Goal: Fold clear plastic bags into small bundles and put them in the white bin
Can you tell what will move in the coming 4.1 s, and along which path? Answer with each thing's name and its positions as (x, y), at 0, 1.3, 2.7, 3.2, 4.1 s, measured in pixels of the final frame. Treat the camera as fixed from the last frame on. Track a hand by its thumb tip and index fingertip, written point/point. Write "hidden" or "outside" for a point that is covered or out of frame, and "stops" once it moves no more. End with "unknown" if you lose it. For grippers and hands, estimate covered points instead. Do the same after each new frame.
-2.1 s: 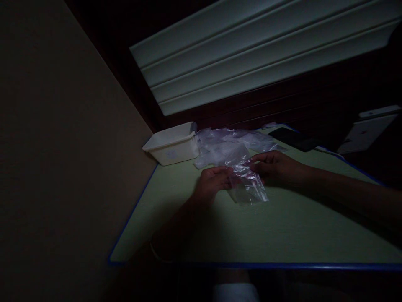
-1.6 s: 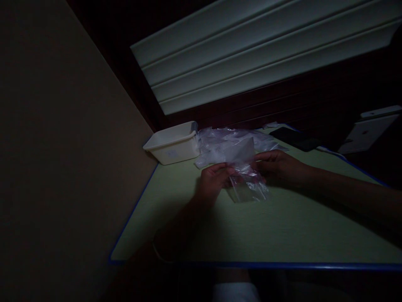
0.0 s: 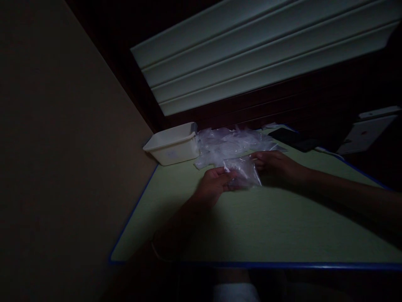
clear plastic bag: (242, 172) (238, 173) (239, 183) (240, 184) (243, 183)
right hand: (253, 157)/(246, 165) (247, 175)/(244, 177) (247, 173)/(250, 183) (247, 174)/(246, 180) (246, 170)/(246, 177)

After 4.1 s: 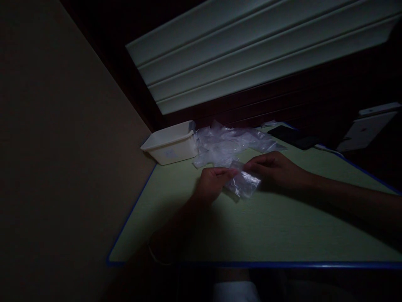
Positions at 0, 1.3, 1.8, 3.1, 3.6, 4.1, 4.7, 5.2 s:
clear plastic bag: (242, 182) (253, 179) (251, 172) (243, 170) (255, 197) (259, 204) (241, 170) (244, 172)
left hand: (239, 170)/(239, 173) (245, 172)/(247, 178) (243, 172)/(247, 174) (240, 174)/(239, 177) (248, 201)/(245, 203) (243, 203)/(241, 209) (237, 171)/(237, 173) (238, 175)/(237, 176)
right hand: (245, 168)/(245, 175) (246, 159)/(243, 164) (249, 151)/(246, 154) (246, 167)/(248, 177) (256, 182)/(257, 193) (258, 194)/(264, 203) (246, 165)/(251, 175) (249, 171)/(254, 179)

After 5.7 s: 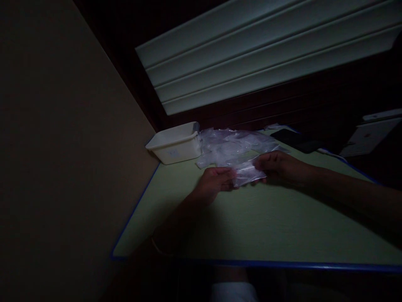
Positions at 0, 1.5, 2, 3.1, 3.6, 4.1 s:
clear plastic bag: (249, 173) (244, 167) (243, 180) (243, 188) stops
left hand: (239, 173)/(239, 173) (234, 168)/(236, 166) (248, 178)/(249, 180) (247, 176)/(244, 163) (246, 176)/(245, 171) (246, 175)/(245, 172)
right hand: (253, 167)/(254, 173) (251, 164)/(252, 168) (249, 173)/(248, 174) (248, 177)/(251, 182) stops

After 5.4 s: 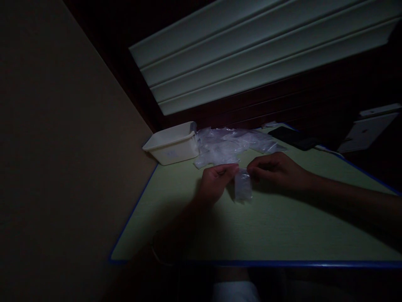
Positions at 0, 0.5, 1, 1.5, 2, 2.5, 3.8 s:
clear plastic bag: (243, 185) (242, 185) (243, 185) (246, 191) (250, 190) (254, 175) (254, 188)
left hand: (239, 168)/(240, 168) (240, 170)/(239, 171) (242, 171)/(243, 170) (249, 176)/(249, 178) (252, 178)/(252, 177) (252, 179)/(253, 183) (251, 178)/(253, 181)
right hand: (249, 172)/(250, 179) (249, 172)/(250, 178) (250, 171)/(250, 177) (244, 172)/(240, 175) (244, 169)/(245, 175) (250, 153)/(251, 159) (246, 167)/(247, 173)

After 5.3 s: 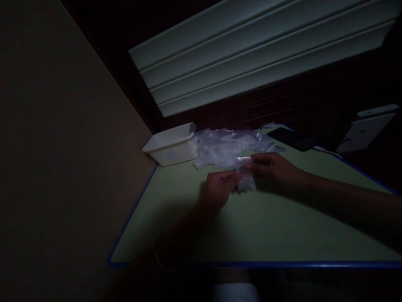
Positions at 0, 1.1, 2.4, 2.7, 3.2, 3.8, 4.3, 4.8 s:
clear plastic bag: (244, 173) (241, 175) (236, 182) (243, 187) (247, 180) stops
left hand: (243, 173)/(244, 175) (240, 169)/(242, 167) (229, 162)/(236, 161) (239, 167)/(245, 166) (238, 168)/(241, 166) (239, 171)/(239, 171) (238, 171)/(237, 167) (241, 172)/(238, 167)

